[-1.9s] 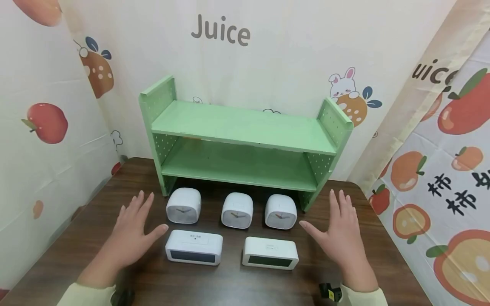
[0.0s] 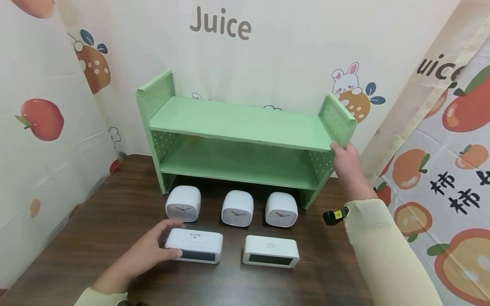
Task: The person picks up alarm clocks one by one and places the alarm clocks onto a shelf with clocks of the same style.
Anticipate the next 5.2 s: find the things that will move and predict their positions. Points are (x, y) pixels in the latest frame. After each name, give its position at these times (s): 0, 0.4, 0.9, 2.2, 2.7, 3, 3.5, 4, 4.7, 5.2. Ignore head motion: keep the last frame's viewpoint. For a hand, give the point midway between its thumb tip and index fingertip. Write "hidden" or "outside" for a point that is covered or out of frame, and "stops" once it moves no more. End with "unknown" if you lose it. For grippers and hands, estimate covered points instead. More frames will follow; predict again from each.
white rectangular digital alarm clock: (194, 246) (194, 245) (194, 245) (197, 239) (209, 226) (220, 214) (239, 188) (251, 164) (276, 135) (292, 115)
left hand: (181, 237) (188, 239) (188, 240) (188, 235) (201, 220) (212, 207) (231, 181) (242, 156) (269, 126) (285, 106)

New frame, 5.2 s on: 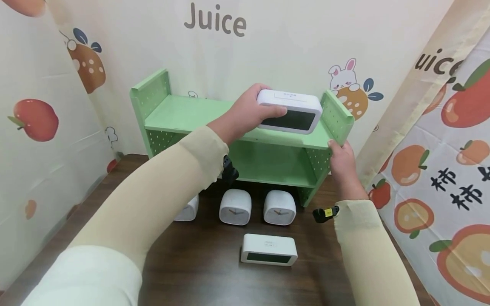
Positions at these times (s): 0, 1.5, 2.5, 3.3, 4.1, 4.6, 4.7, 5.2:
left hand: (281, 102) (285, 108) (285, 105) (271, 91) (258, 131) (247, 158) (249, 164) (260, 193)

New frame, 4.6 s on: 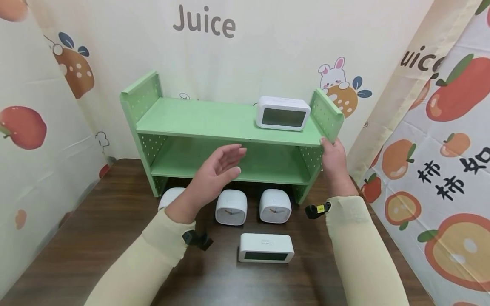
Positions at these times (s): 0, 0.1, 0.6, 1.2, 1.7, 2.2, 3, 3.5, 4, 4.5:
off-white rectangular digital alarm clock: (266, 248) (266, 248) (266, 248) (266, 248) (266, 248) (266, 248) (267, 248) (268, 248) (267, 251) (256, 234)
left hand: (240, 158) (242, 164) (254, 193) (262, 214) (264, 232) (265, 243) (260, 248) (260, 247) (261, 245) (249, 229)

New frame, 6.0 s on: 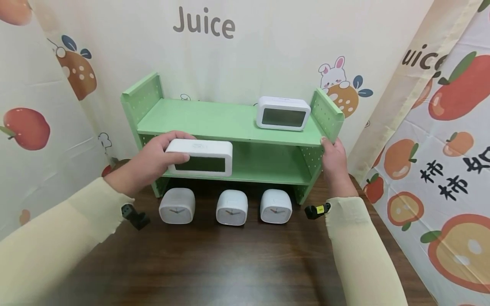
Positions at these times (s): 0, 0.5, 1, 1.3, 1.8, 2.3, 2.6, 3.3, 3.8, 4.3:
off-white rectangular digital alarm clock: (199, 157) (190, 130) (188, 116) (188, 112) (189, 112) (191, 111) (192, 108) (195, 105) stops
left hand: (191, 149) (182, 119) (181, 104) (180, 102) (181, 102) (182, 101) (182, 99) (183, 93) (182, 92) (178, 80)

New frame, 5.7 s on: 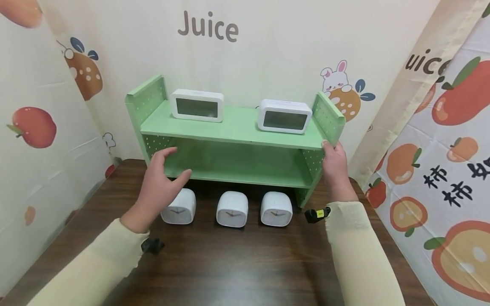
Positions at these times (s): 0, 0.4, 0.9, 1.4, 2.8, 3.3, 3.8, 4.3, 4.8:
white rounded square analog alarm clock: (178, 207) (178, 207) (178, 207) (178, 207) (178, 204) (180, 202) (176, 185) (175, 165) (179, 152)
left hand: (181, 159) (168, 171) (167, 184) (175, 192) (177, 205) (178, 202) (174, 186) (175, 164) (178, 150)

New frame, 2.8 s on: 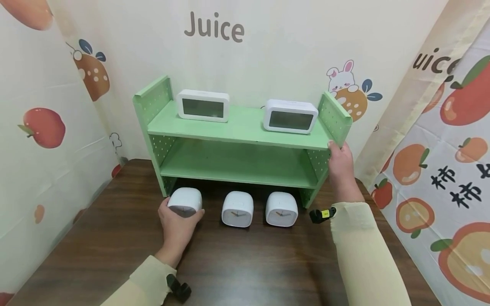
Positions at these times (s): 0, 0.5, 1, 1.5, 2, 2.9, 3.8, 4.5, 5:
white rounded square analog alarm clock: (185, 204) (186, 201) (183, 185) (182, 165) (186, 152) (190, 152) stops
left hand: (183, 204) (185, 201) (181, 186) (182, 164) (185, 150) (188, 151) (189, 150) (175, 152) (131, 122)
right hand: (334, 135) (334, 135) (334, 135) (334, 134) (333, 135) (334, 135) (333, 134) (334, 134) (339, 150)

